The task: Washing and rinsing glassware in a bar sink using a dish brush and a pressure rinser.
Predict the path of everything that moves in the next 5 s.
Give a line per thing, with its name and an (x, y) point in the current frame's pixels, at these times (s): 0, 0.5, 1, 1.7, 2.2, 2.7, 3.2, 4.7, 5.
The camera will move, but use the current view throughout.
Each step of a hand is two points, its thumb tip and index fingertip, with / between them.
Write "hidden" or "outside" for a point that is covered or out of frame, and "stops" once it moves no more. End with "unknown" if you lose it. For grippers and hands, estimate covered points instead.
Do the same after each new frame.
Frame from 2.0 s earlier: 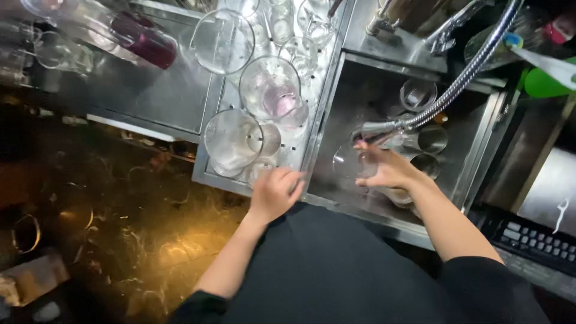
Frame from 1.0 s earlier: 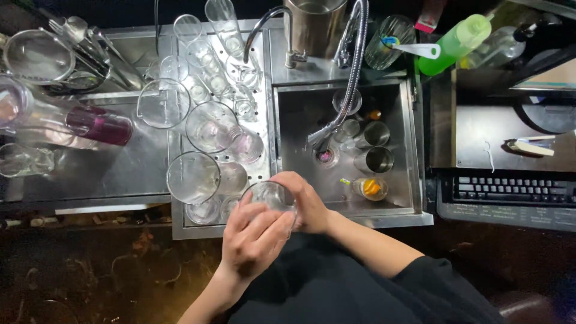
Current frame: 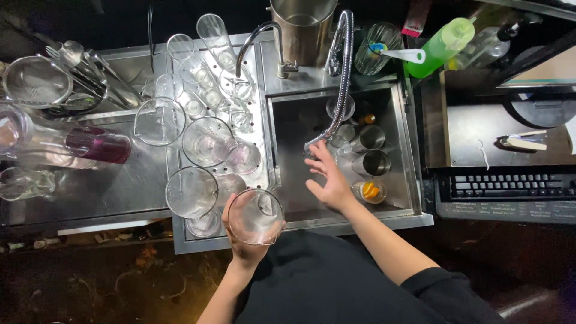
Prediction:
clear glass carafe: (257, 216) (257, 217) (271, 214) (329, 209) (304, 198) (297, 196) (296, 197) (290, 190) (294, 188)
rainbow sponge brush with white handle: (398, 54) (398, 54) (469, 58) (442, 182) (334, 192) (300, 195) (300, 186) (381, 178) (384, 171)
left hand: (285, 220)/(249, 199) (289, 211)/(253, 191) (285, 204)/(268, 191) (327, 201)/(308, 190) (332, 188)/(339, 175) (327, 187)/(331, 176) (324, 187)/(331, 179) (305, 192)/(320, 165) (305, 192)/(319, 165)
right hand: (308, 183)/(321, 142) (400, 105)/(404, 101) (508, 82)/(504, 72) (535, 189)/(521, 196) (366, 196)/(363, 190) (339, 195)/(339, 199) (337, 191)/(337, 195) (420, 166)/(415, 168) (427, 160)/(424, 160)

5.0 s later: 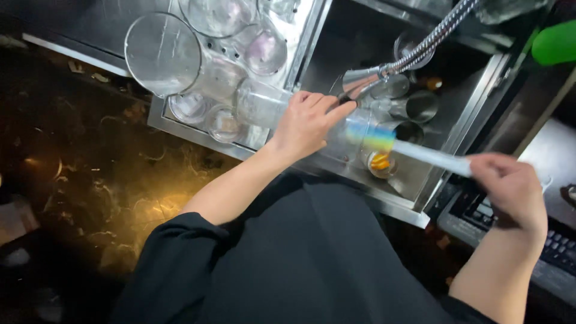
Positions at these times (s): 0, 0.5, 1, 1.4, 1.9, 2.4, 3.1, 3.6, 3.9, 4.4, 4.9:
clear glass carafe: (306, 119) (306, 120) (306, 125) (308, 128) (313, 135) (313, 136) (308, 129) (301, 123) (292, 139) (178, 202) (57, 61)
rainbow sponge brush with white handle: (416, 151) (417, 155) (420, 140) (387, 155) (308, 134) (307, 135) (403, 162) (430, 168) (426, 133) (260, 163) (149, 71)
left hand: (316, 130)/(351, 106) (326, 136)/(354, 106) (330, 131)/(353, 106) (346, 139)/(359, 114) (348, 136)/(360, 129) (348, 137)/(359, 128) (324, 134)/(355, 112) (314, 130)/(329, 96) (309, 140)/(293, 120) (218, 207)/(170, 169) (100, 107)/(40, 35)
right hand: (475, 165)/(469, 163) (471, 172)/(464, 168) (481, 155)/(468, 153) (428, 160)/(415, 159) (356, 152)/(357, 156) (353, 153)/(356, 160) (456, 180)/(448, 185) (484, 202)/(470, 205) (433, 180)/(429, 180) (309, 194)/(297, 185) (178, 142)/(173, 136)

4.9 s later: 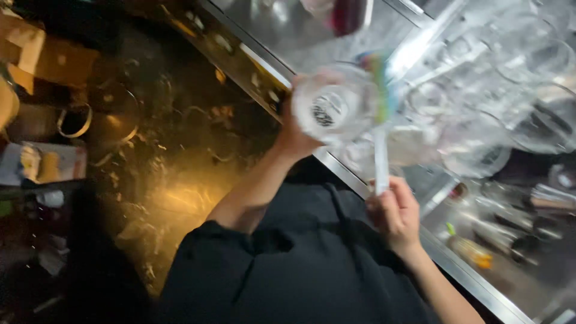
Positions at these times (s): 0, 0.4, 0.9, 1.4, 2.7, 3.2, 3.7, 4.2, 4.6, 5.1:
clear glass carafe: (333, 103) (338, 21) outside outside outside (378, 2) (373, 2) (378, 9) outside outside
rainbow sponge brush with white handle: (381, 126) (360, 95) (373, 62) (358, 103) (377, 99) (390, 75) (386, 71) (380, 91) (376, 129) outside
left hand: (349, 148)/(329, 80) (346, 88)/(348, 21) (344, 71)/(350, 1) (346, 67)/(345, 17) (339, 57)/(360, 18) (352, 59)/(359, 13) (370, 70)/(370, 21) (372, 80)/(363, 34) (359, 62)/(356, 61) (450, 168)/(458, 117)
right hand: (385, 193)/(373, 184) (353, 147)/(347, 137) (351, 130)/(344, 126) (350, 142)/(345, 140) (358, 142)/(355, 139) (364, 138)/(358, 136) (362, 134)/(356, 126) (362, 148)/(354, 140) (362, 200)/(362, 182) outside

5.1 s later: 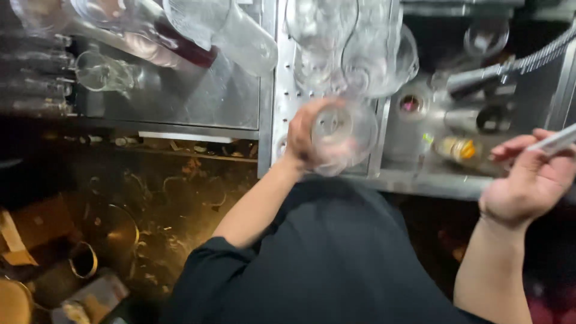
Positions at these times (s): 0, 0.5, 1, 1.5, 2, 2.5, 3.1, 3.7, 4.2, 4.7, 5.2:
clear glass carafe: (340, 133) (442, 149) (426, 128) (413, 113) (417, 107) (423, 104) (424, 104) (433, 123) (432, 132) (467, 129) (456, 205)
rainbow sponge brush with white handle: (553, 144) (561, 12) outside outside outside stops
chrome flexible spray hose with nozzle: (536, 61) (536, 61) (536, 61) (536, 61) (536, 61) (547, 52) (564, 41) outside outside stops
left hand: (355, 146)/(331, 103) (454, 167)/(449, 122) (433, 140)/(419, 110) (433, 122)/(410, 102) (431, 113)/(412, 87) (433, 118)/(416, 88) (447, 113)/(422, 86) (436, 82)/(412, 96) (440, 75)/(436, 95) (497, 81)/(460, 55) (467, 225)/(458, 167)
right hand: (541, 143)/(539, 136) outside outside outside unknown

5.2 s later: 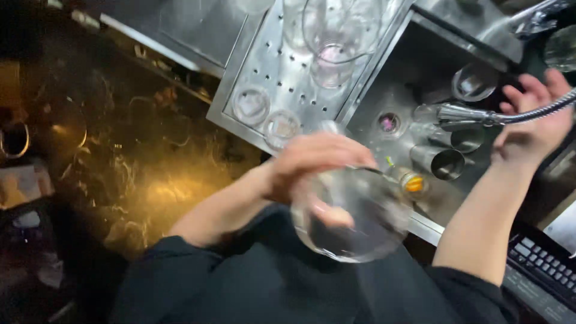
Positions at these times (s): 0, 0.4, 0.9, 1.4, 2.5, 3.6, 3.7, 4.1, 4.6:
clear glass carafe: (347, 202) (151, 24) outside outside stops
glass carafe with pink-tinged base: (340, 38) (340, 38) (340, 38) (337, 34) (375, 132) (367, 145) (369, 142) (380, 153) (417, 162)
chrome flexible spray hose with nozzle: (536, 113) (531, 115) (522, 110) (516, 113) (512, 103) (498, 113) (498, 113) (498, 113) (523, 148)
left hand: (348, 226)/(359, 162) (189, 25)/outside outside (348, 67)/(329, 70) (373, 141)/(367, 145) (368, 140)/(366, 144) (366, 144)/(365, 147) (384, 138)/(373, 139) (389, 117)/(389, 123)
right hand: (526, 94)/(545, 77) (482, 129)/(502, 99) (471, 128)/(485, 97) (507, 50)/(569, 19) (486, 105)/(445, 116) (483, 65)/(506, 48) (485, 51)/(503, 27) (542, 57)/(538, 49) (537, 142)/(523, 131)

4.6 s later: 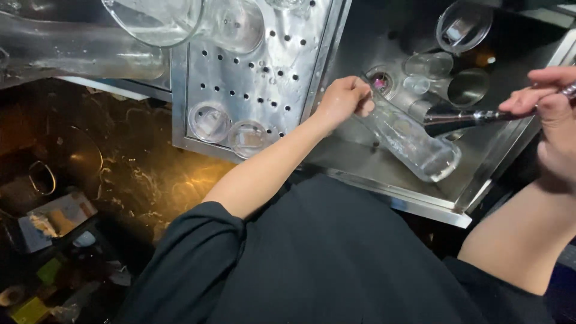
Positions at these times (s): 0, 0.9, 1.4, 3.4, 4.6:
glass carafe with pink-tinged base: (409, 133) (398, 155) (261, 153) hidden (28, 37)
chrome flexible spray hose with nozzle: (531, 108) (547, 99) stops
left hand: (366, 89)/(366, 97) (299, 141)/(309, 157) (171, 291)/(184, 266) unknown
right hand: (552, 93)/(536, 75) (571, 152)/(551, 128) (256, 208)/(244, 141) (324, 142)/(333, 107) outside

